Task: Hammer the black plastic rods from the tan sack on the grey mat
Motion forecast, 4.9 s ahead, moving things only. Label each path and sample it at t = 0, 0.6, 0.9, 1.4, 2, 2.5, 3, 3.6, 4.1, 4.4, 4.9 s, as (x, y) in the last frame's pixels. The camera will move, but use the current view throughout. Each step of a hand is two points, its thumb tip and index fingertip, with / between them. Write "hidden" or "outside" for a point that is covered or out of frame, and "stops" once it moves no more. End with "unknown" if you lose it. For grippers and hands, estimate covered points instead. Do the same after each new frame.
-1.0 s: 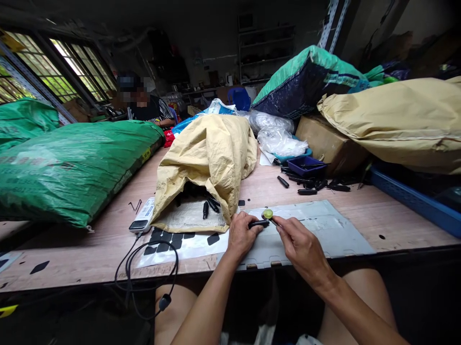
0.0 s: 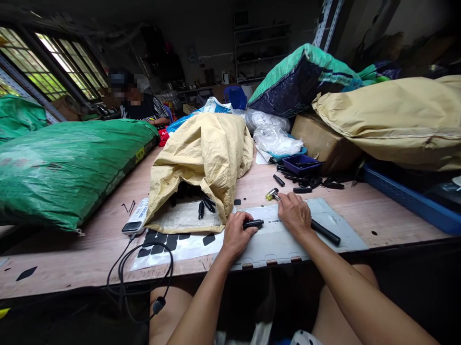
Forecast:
small mallet with yellow head and black handle: (301, 218) (301, 215) (302, 216) (301, 216) (301, 217) (302, 217) (301, 217) (272, 218) (272, 220) (288, 210) (298, 219)
black plastic rod: (253, 223) (274, 321) hidden hidden hidden hidden hidden hidden hidden hidden hidden
black plastic rod: (201, 210) (201, 210) (201, 210) (201, 210) (200, 206) (248, 221) (254, 216) stops
left hand: (254, 227)/(253, 223) (278, 330)/(275, 321) unknown
right hand: (281, 201)/(280, 197) (281, 201)/(280, 197) (281, 201)/(280, 198) (281, 201)/(280, 198) (280, 201)/(280, 199) (281, 201)/(281, 199) (281, 202)/(279, 196) (269, 215)/(260, 207) (271, 215)/(263, 208) (278, 203)/(273, 196) (277, 203)/(275, 199)

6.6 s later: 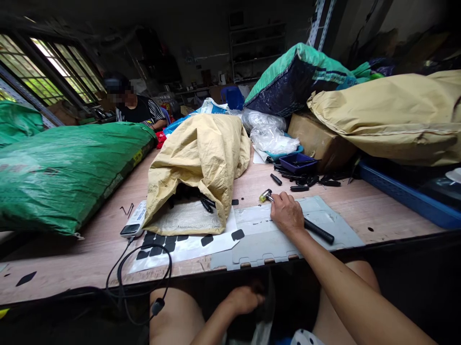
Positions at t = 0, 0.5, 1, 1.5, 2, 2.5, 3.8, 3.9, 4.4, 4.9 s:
small mallet with yellow head and black handle: (295, 218) (294, 217) (293, 217) (294, 218) (295, 217) (268, 217) (296, 218) stops
black plastic rod: (207, 206) (206, 206) (204, 215) (250, 218) (248, 216) (247, 216) (248, 217) (249, 217) (248, 214) (248, 213)
right hand: (274, 202)/(272, 198) (274, 202)/(273, 199) (274, 202)/(273, 199) (274, 203)/(273, 198) (274, 202)/(272, 197) (263, 213)/(255, 206) (276, 202)/(271, 196) (276, 202)/(272, 196) stops

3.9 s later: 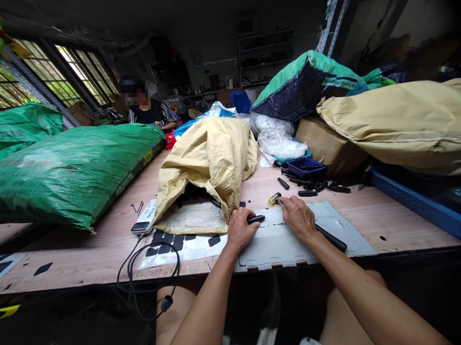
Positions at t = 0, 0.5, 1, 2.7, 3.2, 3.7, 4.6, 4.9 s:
black plastic rod: hidden hidden hidden (216, 202) (216, 202) (215, 204) (256, 217) (257, 219)
left hand: (257, 223)/(256, 218) (256, 217)/(256, 217) (254, 213)/(255, 219) (276, 305)/(273, 295) (272, 309)/(273, 303) (213, 206)/(217, 203) (258, 219)/(258, 217) (260, 222)/(258, 217)

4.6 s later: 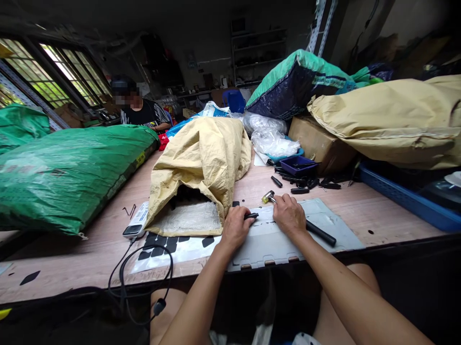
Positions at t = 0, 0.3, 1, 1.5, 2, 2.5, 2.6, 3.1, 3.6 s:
small mallet with yellow head and black handle: (297, 218) (298, 219) (264, 222) (276, 216) (294, 219) stops
left hand: (251, 219)/(251, 216) (253, 221)/(251, 217) (254, 222)/(251, 218) (253, 222)/(252, 217) (252, 218)/(251, 215) (246, 210)/(249, 220) stops
right hand: (276, 204)/(275, 200) (277, 203)/(275, 199) (262, 218)/(253, 211) (271, 212)/(264, 205) (274, 204)/(272, 200) stops

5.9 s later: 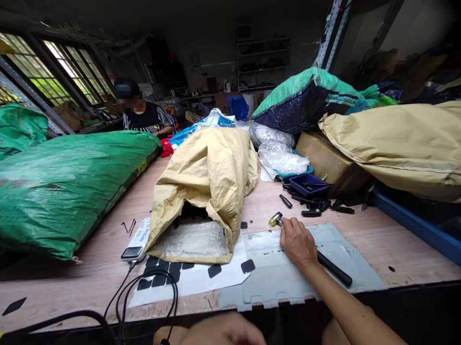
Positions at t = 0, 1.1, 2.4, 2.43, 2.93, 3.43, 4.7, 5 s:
small mallet with yellow head and black handle: (308, 249) (307, 247) (278, 250) (277, 250) (279, 253) (310, 244) stops
right hand: (284, 228)/(282, 222) (284, 227)/(282, 222) (273, 246)/(264, 237) (272, 247)/(264, 237) (278, 248)/(270, 239) (287, 226)/(283, 219) stops

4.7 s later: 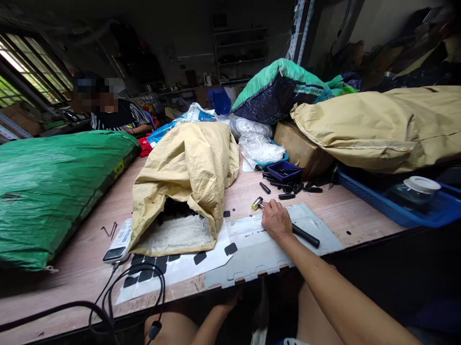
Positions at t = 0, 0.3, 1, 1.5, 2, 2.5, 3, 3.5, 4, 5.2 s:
small mallet with yellow head and black handle: (285, 223) (284, 224) (284, 223) (285, 223) (285, 224) (268, 232) (258, 250) (269, 235) (288, 226) (287, 225)
black plastic rod: hidden hidden hidden (233, 245) (243, 240) (243, 239) (240, 241) (242, 240) (243, 237) hidden
right hand: (265, 210)/(264, 207) (265, 210)/(264, 207) (265, 210)/(264, 207) (265, 210)/(264, 207) (265, 210)/(263, 206) (262, 227)/(255, 219) (257, 245)/(246, 236) (266, 232)/(257, 222) (269, 211)/(266, 205) (269, 210)/(268, 208)

